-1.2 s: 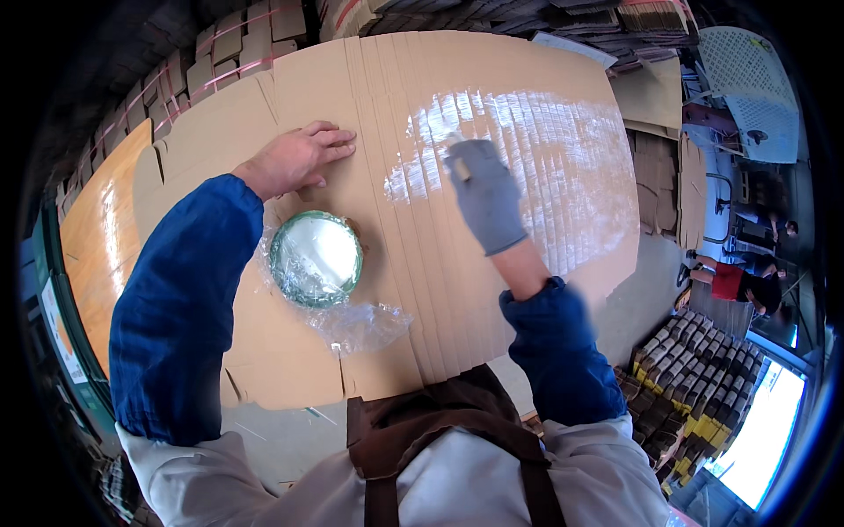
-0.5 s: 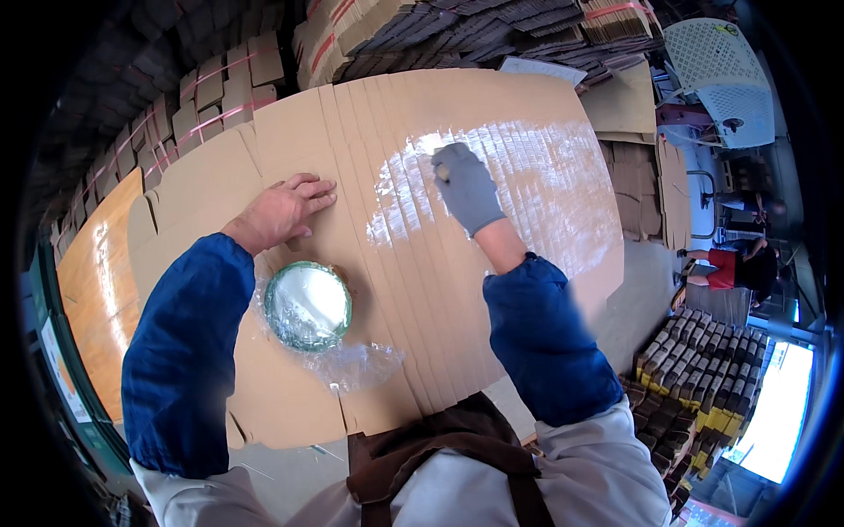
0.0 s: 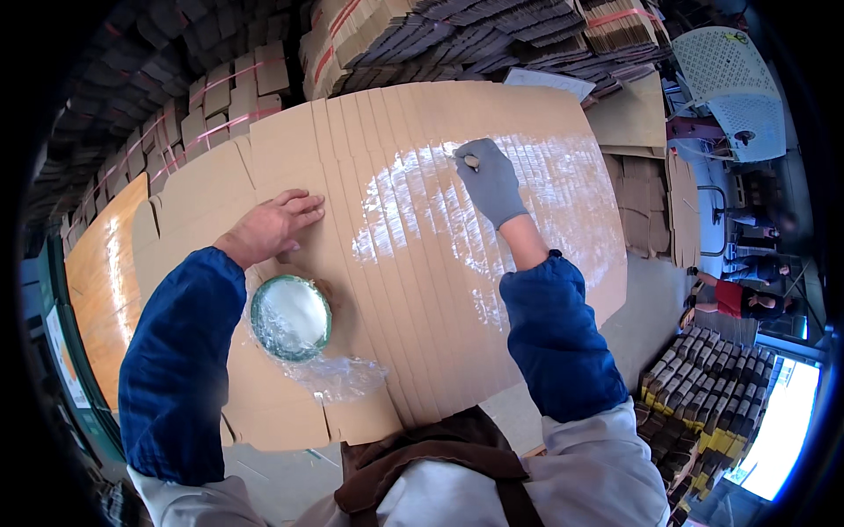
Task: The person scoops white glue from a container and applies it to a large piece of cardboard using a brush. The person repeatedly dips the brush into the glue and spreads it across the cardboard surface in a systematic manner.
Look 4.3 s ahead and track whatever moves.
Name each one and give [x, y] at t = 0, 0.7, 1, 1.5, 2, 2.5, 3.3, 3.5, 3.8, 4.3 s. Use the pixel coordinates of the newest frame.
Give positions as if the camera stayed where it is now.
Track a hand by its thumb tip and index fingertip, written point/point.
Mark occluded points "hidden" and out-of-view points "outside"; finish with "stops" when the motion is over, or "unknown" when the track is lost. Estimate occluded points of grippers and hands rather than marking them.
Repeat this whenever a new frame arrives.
wooden-handled glue brush: [464, 157] [485, 133] [463, 140] [391, 160] [366, 164] [366, 161] [306, 279] [315, 278] [327, 276] [382, 286]
right hand: [472, 158]/[472, 152] [479, 137]/[478, 133] [450, 142]/[454, 139] [399, 158]/[403, 154] [377, 158]/[382, 154] [357, 159]/[362, 155] [295, 270]/[313, 276] [300, 268]/[321, 277] [315, 261]/[328, 268] [390, 244]/[380, 258]

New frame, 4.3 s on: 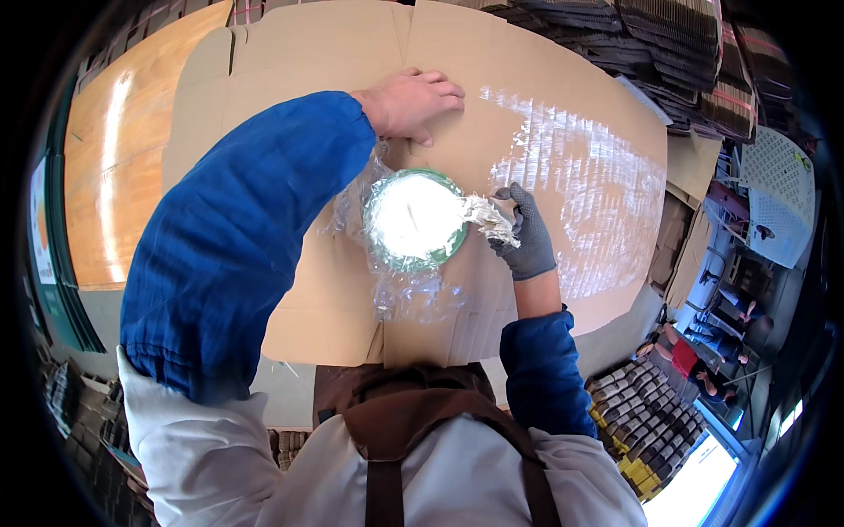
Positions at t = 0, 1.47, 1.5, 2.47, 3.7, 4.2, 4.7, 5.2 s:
wooden-handled glue brush: [496, 217] [514, 129] [512, 131] [512, 83] [516, 137] [516, 168] [539, 142] [542, 123]
right hand: [520, 183]/[506, 191] [531, 114]/[528, 120] [530, 114]/[528, 120] [516, 64]/[523, 76] [508, 131]/[514, 135] [506, 158]/[513, 159] [533, 128]/[539, 132] [527, 132]/[529, 126]

